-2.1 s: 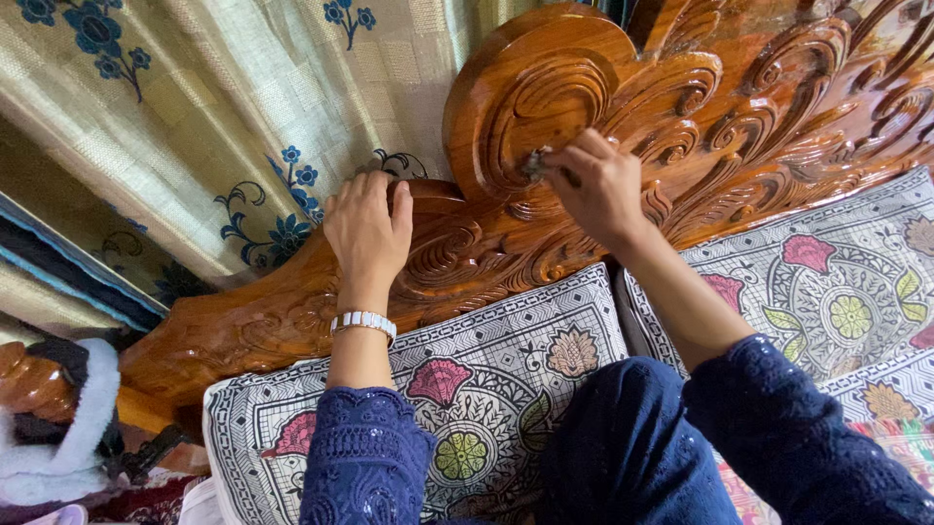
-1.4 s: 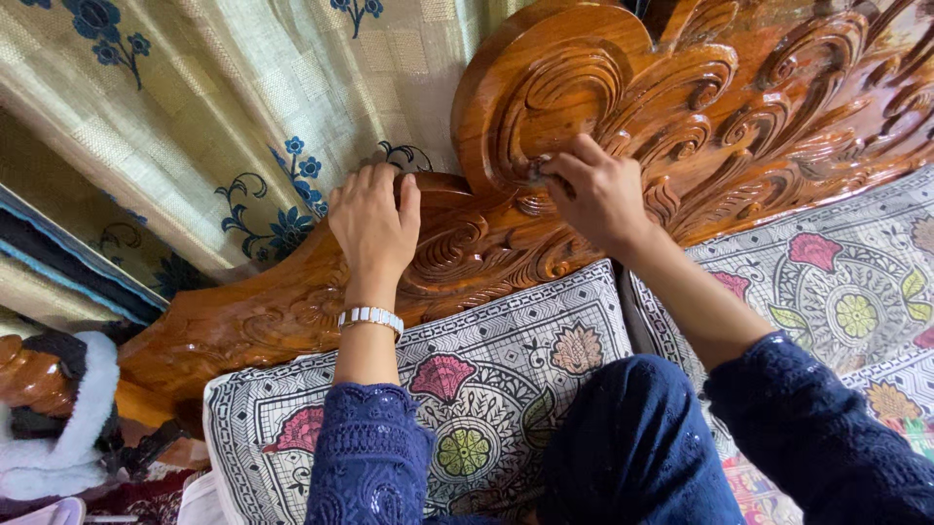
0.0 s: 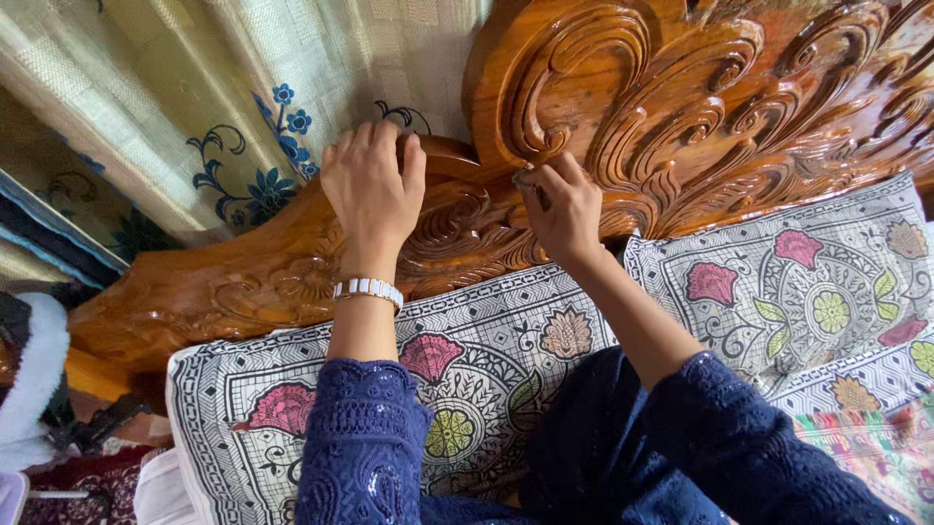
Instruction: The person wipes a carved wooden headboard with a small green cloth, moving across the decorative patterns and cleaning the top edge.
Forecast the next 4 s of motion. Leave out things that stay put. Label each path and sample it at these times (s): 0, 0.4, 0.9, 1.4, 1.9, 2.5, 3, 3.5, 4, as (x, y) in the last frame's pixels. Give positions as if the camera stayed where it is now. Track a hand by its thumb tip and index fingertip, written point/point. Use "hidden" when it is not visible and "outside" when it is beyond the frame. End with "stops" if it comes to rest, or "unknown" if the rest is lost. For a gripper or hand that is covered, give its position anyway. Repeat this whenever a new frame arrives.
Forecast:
small green patterned cloth: (524, 178) (499, 214) (609, 195) (557, 197) (579, 163) (527, 213) (537, 170) (603, 177) (618, 128)
right hand: (526, 188)/(528, 181) (507, 219)/(507, 217) (613, 198)/(610, 192) (553, 203)/(559, 201) (582, 168)/(587, 166) (527, 225)/(528, 221) (533, 182)/(542, 176) (620, 186)/(617, 182) (624, 136)/(624, 128)

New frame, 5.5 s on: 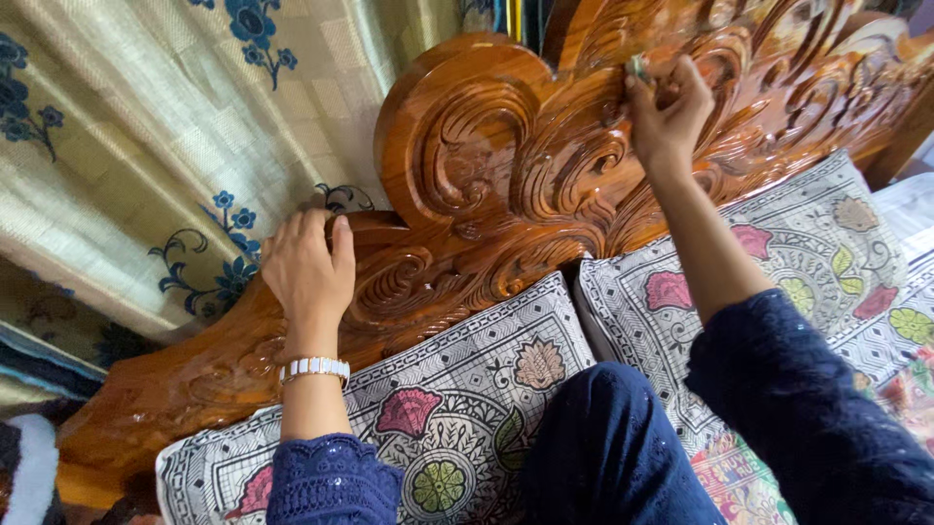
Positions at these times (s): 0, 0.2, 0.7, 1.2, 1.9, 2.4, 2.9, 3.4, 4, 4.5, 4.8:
small green patterned cloth: (638, 70) (642, 88) (637, 89) (570, 139) (572, 142) (565, 230) (577, 196) (644, 137) (642, 156) (576, 167) (575, 211)
left hand: (342, 216)/(327, 219) (340, 219)/(326, 222) (341, 217)/(327, 218) (342, 219)/(330, 223) (343, 215)/(331, 221) (337, 216)/(326, 225) (343, 218)/(330, 227) (342, 215)/(334, 220) (352, 214)/(339, 220) (438, 225)/(383, 222) (425, 234)/(382, 218)
right hand: (636, 77)/(646, 81) (630, 91)/(642, 101) (632, 98)/(641, 104) (568, 148)/(577, 149) (569, 150)/(574, 148) (566, 227)/(562, 226) (580, 196)/(578, 197) (650, 139)/(655, 144) (650, 157)/(649, 160) (577, 175)/(586, 168) (580, 213)/(581, 202)

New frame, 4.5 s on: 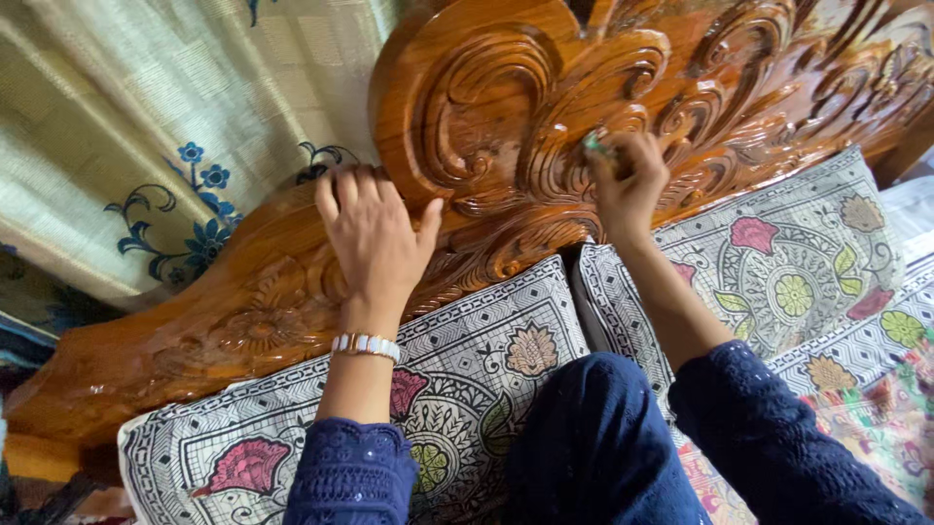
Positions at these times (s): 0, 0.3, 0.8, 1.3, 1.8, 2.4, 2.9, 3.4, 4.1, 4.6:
small green patterned cloth: (594, 143) (587, 191) (607, 151) (603, 179) (613, 209) (612, 203) (621, 223) (627, 223) (505, 253) (526, 240)
left hand: (438, 196)/(378, 189) (424, 205)/(377, 184) (425, 204)/(385, 187) (424, 207)/(385, 189) (419, 205)/(383, 188) (429, 211)/(391, 189) stops
right hand: (593, 152)/(605, 145) (592, 194)/(595, 182) (604, 157)/(613, 155) (613, 176)/(613, 177) (619, 209)/(625, 205) (617, 206)/(627, 199) (616, 220)/(620, 224) (620, 221)/(619, 227) (505, 261)/(509, 260) (522, 240)/(539, 260)

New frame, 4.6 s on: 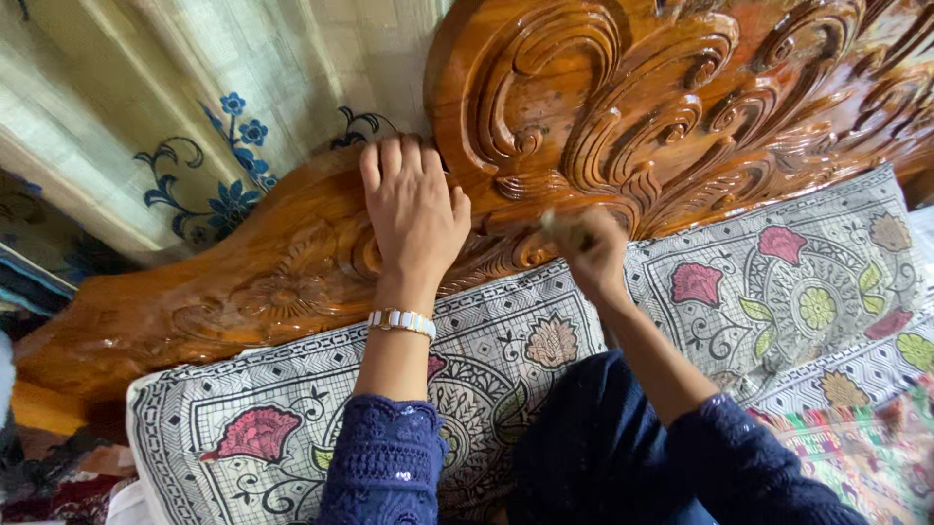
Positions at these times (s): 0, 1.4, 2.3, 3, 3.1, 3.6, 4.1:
small green patterned cloth: (553, 225) (497, 183) (461, 243) (424, 207) (433, 211) (412, 231) (408, 277)
left hand: (461, 185)/(429, 167) (451, 184)/(421, 166) (441, 180)/(430, 163) (382, 170)/(359, 136) (381, 170)/(359, 135) (390, 159)/(353, 148) (385, 162)/(351, 146)
right hand: (549, 225)/(566, 246) (495, 193)/(501, 193) (452, 250)/(454, 239) (436, 219)/(430, 199) (449, 222)/(445, 205) (423, 248)/(421, 229) (415, 287)/(408, 275)

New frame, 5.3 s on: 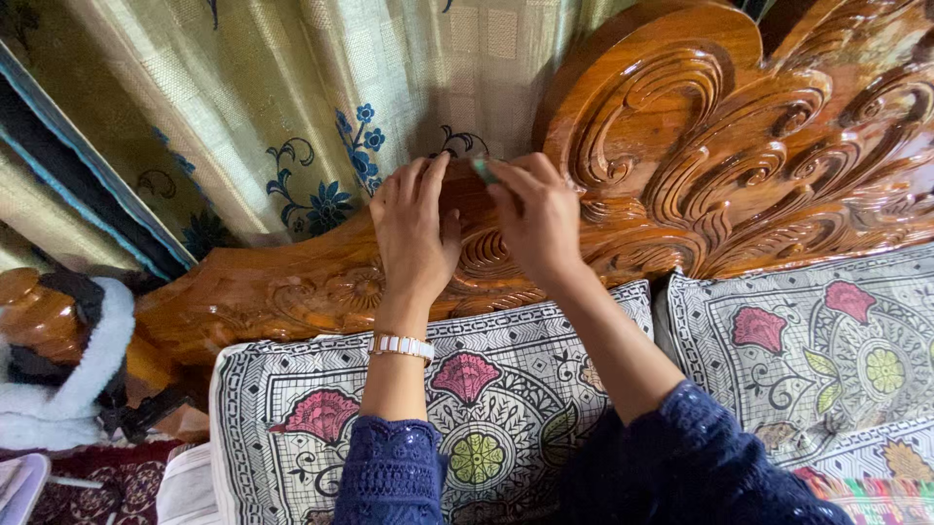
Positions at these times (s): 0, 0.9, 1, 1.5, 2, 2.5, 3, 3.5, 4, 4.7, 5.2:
small green patterned cloth: (483, 171) (479, 170) (446, 176) (516, 173) (448, 172) (465, 167) (476, 194) (497, 197) (504, 205) (344, 257) (418, 105)
left hand: (455, 214)/(441, 156) (448, 214)/(436, 159) (447, 217)/(436, 163) (450, 210)/(431, 160) (458, 207)/(431, 161) (463, 221)/(429, 158) (454, 198)/(447, 180) (473, 182)/(465, 178) (496, 187)/(492, 182) (324, 232)/(317, 230) (369, 90)/(366, 58)
right hand: (496, 179)/(489, 160) (492, 184)/(486, 171) (462, 174)/(449, 164) (526, 188)/(528, 177) (462, 187)/(457, 173) (476, 177)/(472, 161) (569, 8)/(569, 3) (568, 28)/(607, 47) (579, 18)/(613, 50) (584, 25)/(604, 32) (571, 24)/(605, 42)

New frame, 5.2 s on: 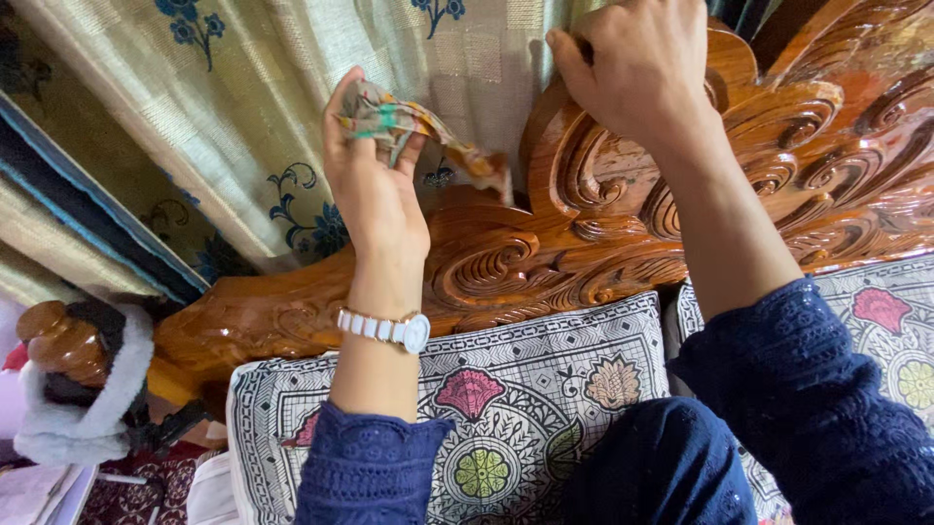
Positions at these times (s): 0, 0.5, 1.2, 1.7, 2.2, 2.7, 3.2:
small green patterned cloth: (409, 127) (452, 200) (466, 211) (389, 226) (481, 209) (358, 258) (433, 223)
left hand: (359, 115)/(356, 85) (434, 190)/(434, 163) (466, 204)/(457, 195) (399, 231)/(402, 216) (468, 214)/(472, 201) (360, 254)/(357, 238) (418, 218)/(415, 203)
right hand: (559, 40)/(596, 55) (567, 40)/(599, 53) (572, 44)/(597, 53) (578, 47)/(598, 51) unknown

